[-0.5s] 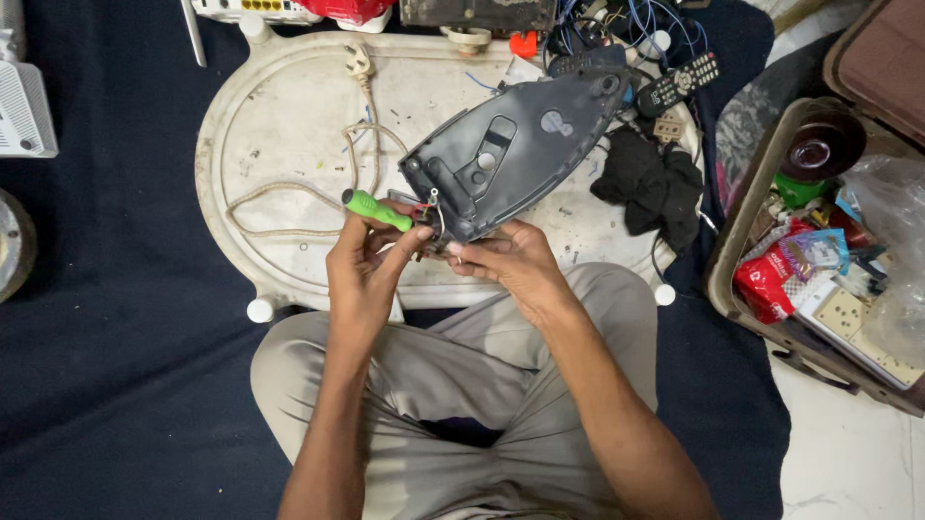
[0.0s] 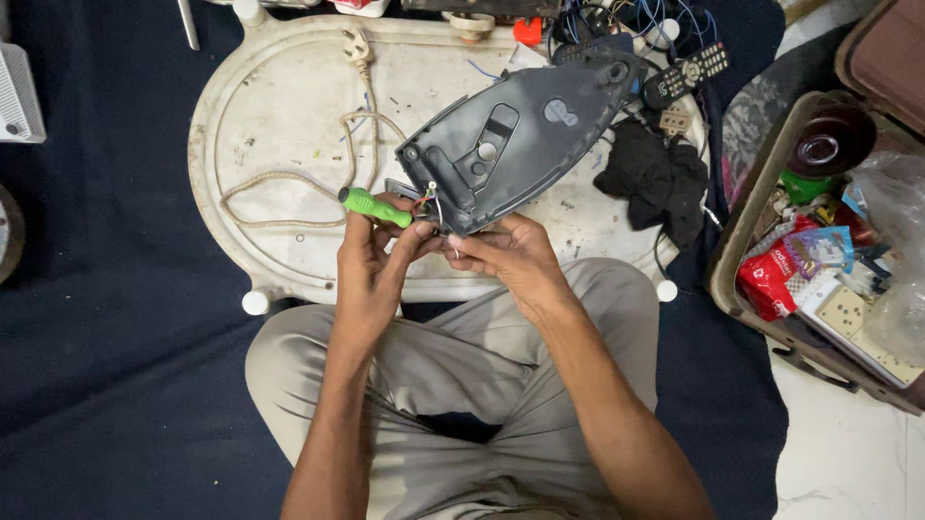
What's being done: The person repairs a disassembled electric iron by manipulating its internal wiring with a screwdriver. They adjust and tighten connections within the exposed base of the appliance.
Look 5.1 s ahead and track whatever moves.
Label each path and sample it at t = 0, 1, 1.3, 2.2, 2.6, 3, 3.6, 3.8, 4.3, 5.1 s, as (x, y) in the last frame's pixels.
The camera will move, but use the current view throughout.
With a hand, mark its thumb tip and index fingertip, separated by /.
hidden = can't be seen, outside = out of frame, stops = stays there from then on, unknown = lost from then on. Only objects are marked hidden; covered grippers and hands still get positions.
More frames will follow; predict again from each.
green-handled screwdriver: (379, 209) (421, 207) (423, 211) (438, 212) (476, 229) (457, 222) (447, 234) (451, 230) (460, 222) (446, 209)
disassembled electric iron with gray base: (515, 143) (510, 142) (509, 139) (519, 142) (513, 140) (506, 134) (503, 129) (505, 130) (486, 125) (499, 135)
left hand: (421, 228)/(409, 206) (442, 232)/(429, 209) (442, 234)/(417, 213) (459, 223)/(441, 178) (491, 241)/(483, 200) (478, 226)/(470, 202) (473, 229)/(464, 204) (469, 242)/(468, 206) (481, 222)/(475, 192) (453, 211)/(454, 181)
right hand: (460, 239)/(459, 226) (463, 241)/(456, 222) (464, 239)/(458, 217) (466, 241)/(461, 220) (466, 242)/(461, 219) (464, 237)/(458, 221) (463, 231)/(460, 223) (462, 232)/(457, 219) (460, 221)/(449, 208) (464, 234)/(455, 218)

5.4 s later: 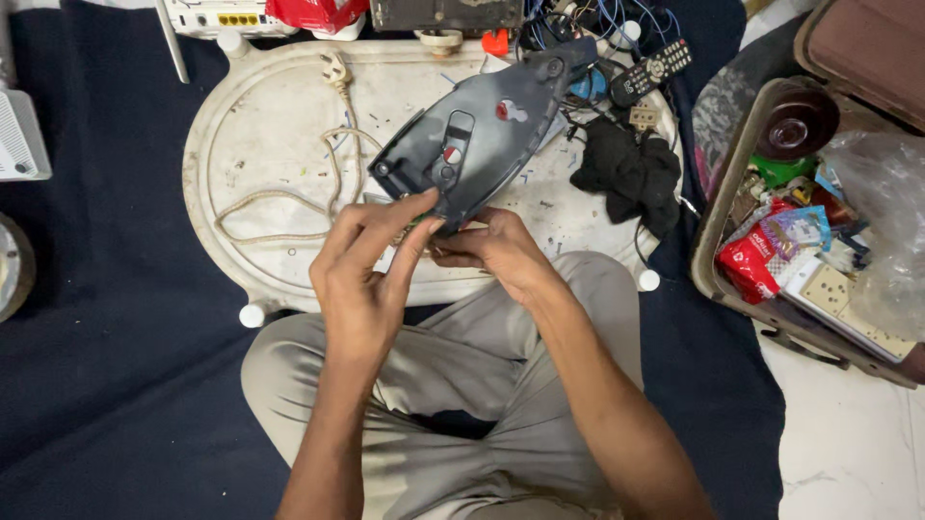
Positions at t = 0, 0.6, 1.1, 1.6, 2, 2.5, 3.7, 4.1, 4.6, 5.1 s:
green-handled screwdriver: (421, 222) (423, 228) (430, 195) (442, 203) hidden hidden hidden (434, 214) (435, 225) (445, 211)
left hand: (432, 228)/(421, 195) (424, 229)/(422, 198) (446, 205)/(429, 171) (435, 210)/(440, 167) (447, 201)/(448, 158) (459, 209)/(460, 182) (465, 224)/(466, 197) (451, 214)/(442, 198) (466, 211)/(446, 172) (463, 214)/(457, 186)

